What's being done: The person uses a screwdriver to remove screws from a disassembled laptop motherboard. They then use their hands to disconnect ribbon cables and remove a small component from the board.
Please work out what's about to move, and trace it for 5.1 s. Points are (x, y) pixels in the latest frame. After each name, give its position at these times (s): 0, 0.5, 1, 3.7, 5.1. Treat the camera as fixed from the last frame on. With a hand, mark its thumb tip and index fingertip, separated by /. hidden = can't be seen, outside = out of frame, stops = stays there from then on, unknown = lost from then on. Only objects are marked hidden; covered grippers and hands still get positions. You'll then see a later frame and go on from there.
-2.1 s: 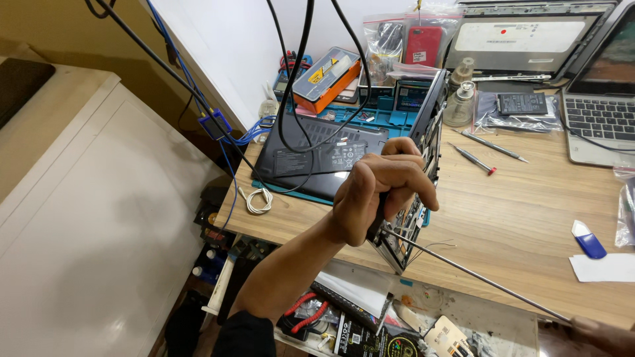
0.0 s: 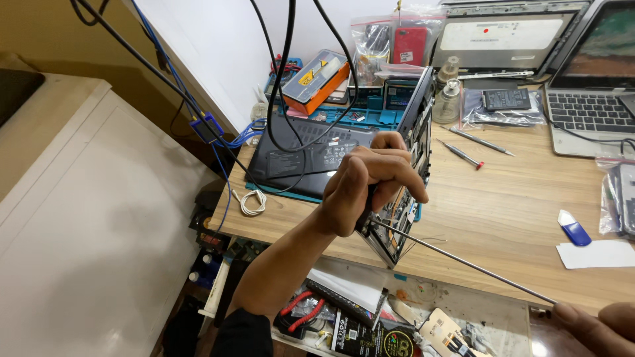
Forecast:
open laptop with exposed blue motherboard: (407, 167) (416, 166) (411, 166) (398, 167) (407, 182)
long screwdriver with green handle: hidden hidden (499, 287) (474, 271) (537, 185)
left hand: (363, 171)/(427, 212) (371, 173)/(430, 215) (370, 178)/(428, 216) (339, 163)/(412, 204) (297, 197)/(378, 208)

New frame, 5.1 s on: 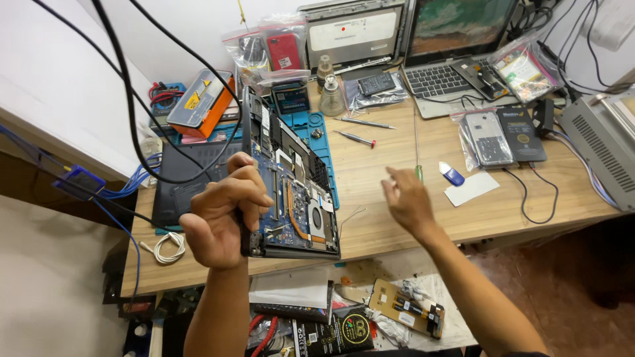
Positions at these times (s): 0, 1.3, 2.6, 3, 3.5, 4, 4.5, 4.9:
open laptop with exposed blue motherboard: (288, 180) (297, 230) (355, 210) (355, 199) (354, 201) (350, 209) stops
left hand: (173, 232)/(273, 213) (192, 285)/(185, 246) (290, 230)/(283, 221) (291, 219)/(286, 211) (288, 221)/(286, 214) (283, 240)/(283, 221) (271, 236)/(283, 219) (267, 236)/(280, 221)
right hand: (382, 188)/(385, 174) (377, 206)/(364, 234) (427, 210)/(431, 216) (418, 209)/(436, 196) (418, 220)/(437, 204) (429, 235)/(445, 212) (420, 237)/(439, 216) (419, 235)/(435, 216)

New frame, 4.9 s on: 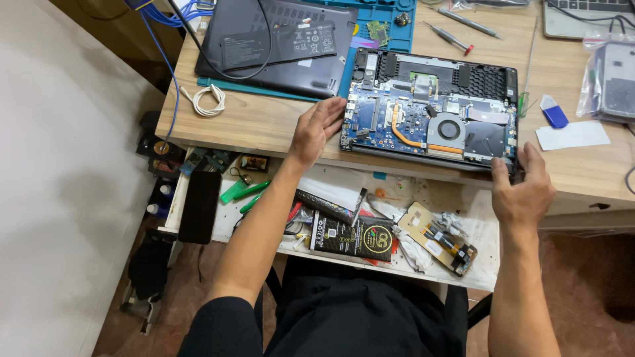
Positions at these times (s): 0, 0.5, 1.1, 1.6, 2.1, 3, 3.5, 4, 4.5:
left hand: (327, 109)/(341, 103) (345, 141)/(346, 134) (345, 138)/(350, 123) (347, 144)/(348, 126) (359, 154)/(358, 138) (352, 148)/(351, 146) (347, 138)/(346, 119) (346, 134)/(346, 116) (346, 130)/(347, 116)

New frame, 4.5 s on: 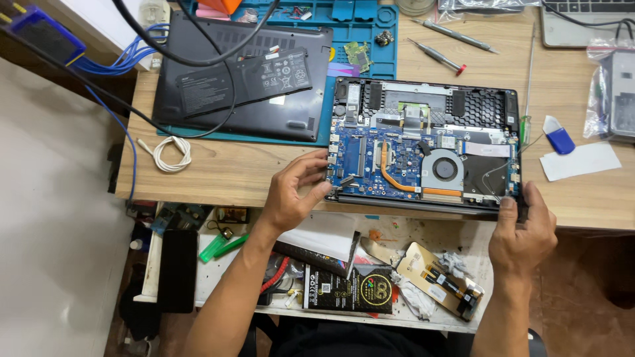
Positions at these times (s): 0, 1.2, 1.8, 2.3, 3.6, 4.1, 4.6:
left hand: (331, 191)/(330, 170) (325, 203)/(336, 190) (336, 217)/(344, 201) (333, 213)/(341, 194) (333, 208)/(341, 192) (328, 206)/(338, 191) (326, 205)/(335, 191)
right hand: (511, 205)/(531, 189) (512, 207)/(531, 191) (508, 207)/(529, 190) (512, 204)/(518, 195) (510, 203)/(517, 192) unknown

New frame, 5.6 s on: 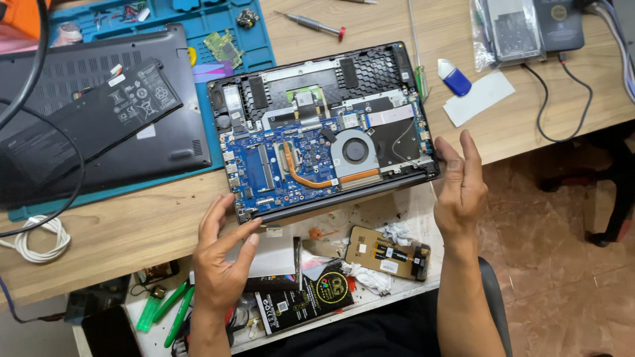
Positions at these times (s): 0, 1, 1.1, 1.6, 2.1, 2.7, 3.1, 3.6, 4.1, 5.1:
small gray precision screwdriver with red cap: (313, 24) (313, 24) (313, 24) (311, 25) outside (237, 213) (236, 217) (216, 223) hidden hidden
left hand: (254, 242)/(261, 226) (255, 244)/(261, 227) (256, 244)/(261, 227) (257, 243)/(261, 226) (247, 242)/(251, 226) (244, 248)/(246, 231) (242, 250)/(245, 233) (251, 237)/(218, 222) (267, 229)/(221, 215) (263, 231)/(218, 218)
right hand: (456, 165)/(465, 139) (463, 126)/(460, 111) (458, 94)/(454, 81) (336, 36)/(338, 24) (325, 17)/(326, 12) (249, 220)/(242, 218) (248, 220)/(242, 219) (225, 222)/(227, 224) (217, 232)/(220, 238) (227, 231)/(210, 219)

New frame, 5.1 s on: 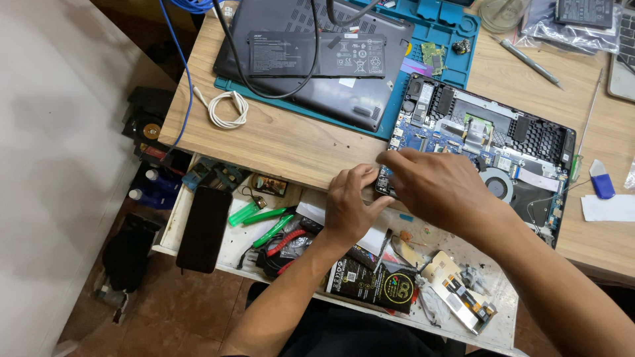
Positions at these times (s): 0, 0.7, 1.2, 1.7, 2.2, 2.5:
small gray precision screwdriver with red cap: hidden (399, 179) (407, 179) (425, 177) (512, 166) (521, 167)
left hand: (395, 206)/(373, 175) (395, 205)/(376, 178) (396, 205)/(377, 180) (385, 188)/(385, 181) (336, 169)/(340, 157) (341, 167)/(346, 153)
right hand: (403, 185)/(392, 170) (404, 188)/(397, 169) (413, 188)/(403, 171) (424, 189)/(417, 175) (495, 176)/(507, 163) (498, 178)/(508, 167)

